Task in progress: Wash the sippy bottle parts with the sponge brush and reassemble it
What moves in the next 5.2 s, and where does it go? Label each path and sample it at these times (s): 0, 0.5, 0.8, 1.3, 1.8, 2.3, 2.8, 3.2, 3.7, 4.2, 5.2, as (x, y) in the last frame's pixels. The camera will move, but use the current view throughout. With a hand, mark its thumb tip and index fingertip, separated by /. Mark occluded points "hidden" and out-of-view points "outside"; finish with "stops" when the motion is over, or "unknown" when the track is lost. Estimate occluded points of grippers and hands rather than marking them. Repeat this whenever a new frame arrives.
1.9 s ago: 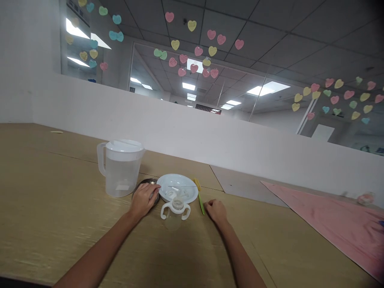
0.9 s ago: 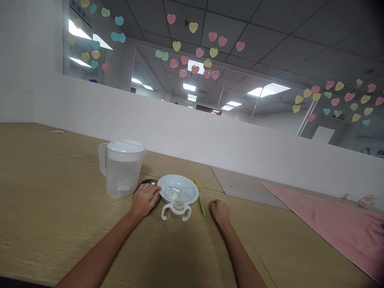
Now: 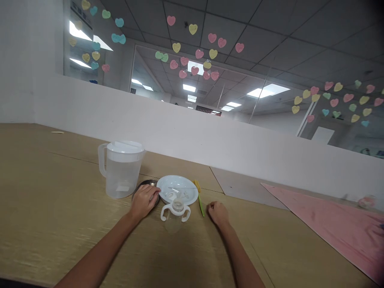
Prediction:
yellow sponge brush with green handle: (200, 198) (200, 198) (200, 198) (200, 198) (207, 194) (209, 195) (206, 195) (207, 193) (195, 184) stops
thin straw with white weighted end: hidden hidden hidden hidden hidden hidden hidden (184, 196) (177, 178) (169, 168) (152, 185)
left hand: (158, 192)/(160, 192) (157, 192)/(160, 193) (158, 193)/(160, 193) (158, 193)/(161, 193) (158, 191)/(161, 189) (179, 186)/(179, 187) unknown
right hand: (212, 206)/(210, 210) (212, 206)/(210, 210) (211, 205)/(210, 210) (199, 205)/(203, 210) (213, 203)/(210, 204) (214, 202)/(214, 199) (212, 202)/(211, 197) (213, 200)/(212, 197) (204, 198)/(201, 192) stops

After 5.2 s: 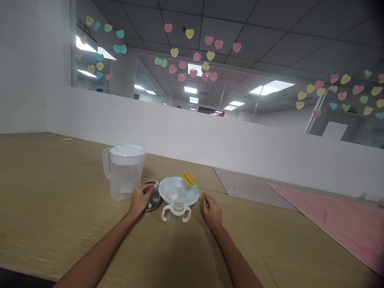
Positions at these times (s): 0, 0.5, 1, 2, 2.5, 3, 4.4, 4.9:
thin straw with white weighted end: (153, 186) (152, 186) (152, 185) (152, 186) (152, 187) (151, 196) hidden hidden
left hand: (154, 187)/(154, 185) (152, 186)/(154, 187) (153, 187)/(153, 187) (153, 188)/(153, 188) (154, 189)/(154, 188) (156, 195)/(154, 196) stops

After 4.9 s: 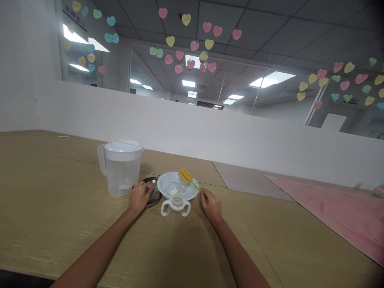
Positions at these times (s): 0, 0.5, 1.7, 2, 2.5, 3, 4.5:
clear dome bottle cap: (181, 187) (181, 187) (181, 187) (181, 187) (181, 187) (183, 175) (156, 174)
left hand: (152, 188)/(152, 190) (153, 186)/(153, 189) (153, 183)/(154, 186) (155, 185)/(152, 188) (175, 177)/(174, 179) (183, 176)/(181, 171) (154, 181)/(155, 171)

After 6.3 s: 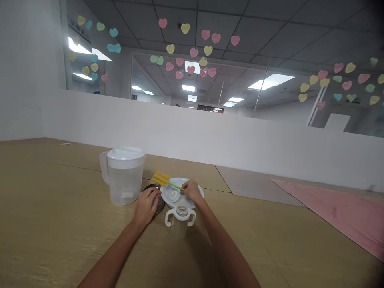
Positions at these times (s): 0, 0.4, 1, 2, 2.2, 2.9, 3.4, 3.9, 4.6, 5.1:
yellow sponge brush with green handle: (171, 184) (179, 174) (162, 173) (184, 167) (187, 163) (190, 161) (185, 171) (180, 181) (174, 188) (183, 169)
clear silicone nipple: (182, 193) (182, 190) (170, 191) (155, 190) (154, 195) (155, 196) hidden hidden hidden hidden
white screw collar ring: (175, 195) (175, 195) (175, 195) (175, 195) (175, 195) (175, 195) (175, 195) (182, 199) (181, 198) (176, 185)
left hand: (158, 195)/(162, 194) (159, 195)/(162, 194) (163, 197)/(164, 189) (151, 190)/(153, 186) (149, 195)/(152, 192) (154, 200)/(157, 198) (153, 198)/(156, 189) (153, 195)/(157, 189) (154, 195)/(157, 190) (161, 197)/(162, 187)
right hand: (182, 193)/(181, 191) (184, 187)/(185, 187) (170, 186)/(170, 186) (190, 173)/(187, 169) (194, 169)/(191, 166) (199, 167)/(195, 164) (189, 182)/(188, 185) (181, 194)/(185, 193) (182, 200)/(182, 197) (179, 184)/(178, 185)

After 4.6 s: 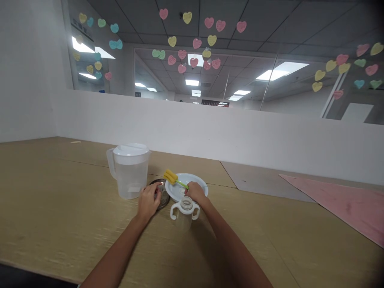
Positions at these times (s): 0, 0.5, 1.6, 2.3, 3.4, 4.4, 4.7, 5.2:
yellow sponge brush with green handle: (179, 183) (187, 165) (197, 147) (175, 187) (191, 162) (187, 161) (188, 174) (192, 185)
clear sippy bottle with white handles: (184, 214) (184, 214) (184, 214) (184, 214) (185, 214) (173, 199) (166, 195) (161, 193)
white screw collar ring: (185, 193) (180, 180) (159, 187) (163, 195) (161, 198) stops
left hand: (159, 190)/(162, 185) (166, 192)/(167, 183) (161, 191)/(159, 183) (163, 198)/(165, 192) (181, 213)/(179, 190) (176, 198)/(163, 183) (172, 192)/(158, 180) (169, 194)/(167, 183)
right hand: (187, 195)/(187, 192) (183, 179)/(183, 180) (198, 155)/(197, 164) (179, 194)/(181, 198) (194, 171)/(190, 167) (197, 164)/(197, 162) (204, 170)/(202, 172) (207, 181)/(207, 186)

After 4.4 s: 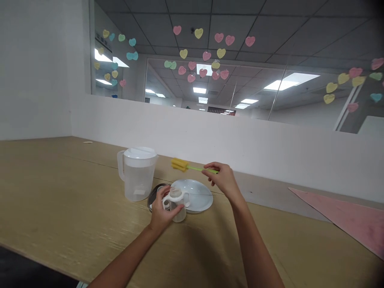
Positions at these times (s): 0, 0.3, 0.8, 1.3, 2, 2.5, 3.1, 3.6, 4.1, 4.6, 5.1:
yellow sponge brush with green handle: (194, 168) (195, 180) (199, 192) (195, 191) (187, 191) (231, 172) (217, 205) (215, 209) stops
clear sippy bottle with white handles: (177, 205) (170, 200) (166, 198) (164, 195) (169, 195) (167, 199) (186, 218) (184, 223) stops
left hand: (181, 204)/(168, 188) (177, 197)/(164, 185) (174, 199)/(173, 188) (169, 200)/(175, 191) (176, 203)/(179, 199) (173, 200)/(169, 193) (189, 222)/(189, 209) (163, 191)/(164, 193) (167, 199)/(168, 200) stops
right hand: (203, 171)/(204, 169) (210, 178)/(208, 180) (214, 190)/(213, 194) (207, 189)/(206, 192) (198, 188)/(197, 189) (240, 173)/(238, 174) (219, 212)/(221, 211) (212, 193)/(215, 199) (210, 202)/(211, 202) (211, 189)/(209, 188) (209, 178)/(208, 174)

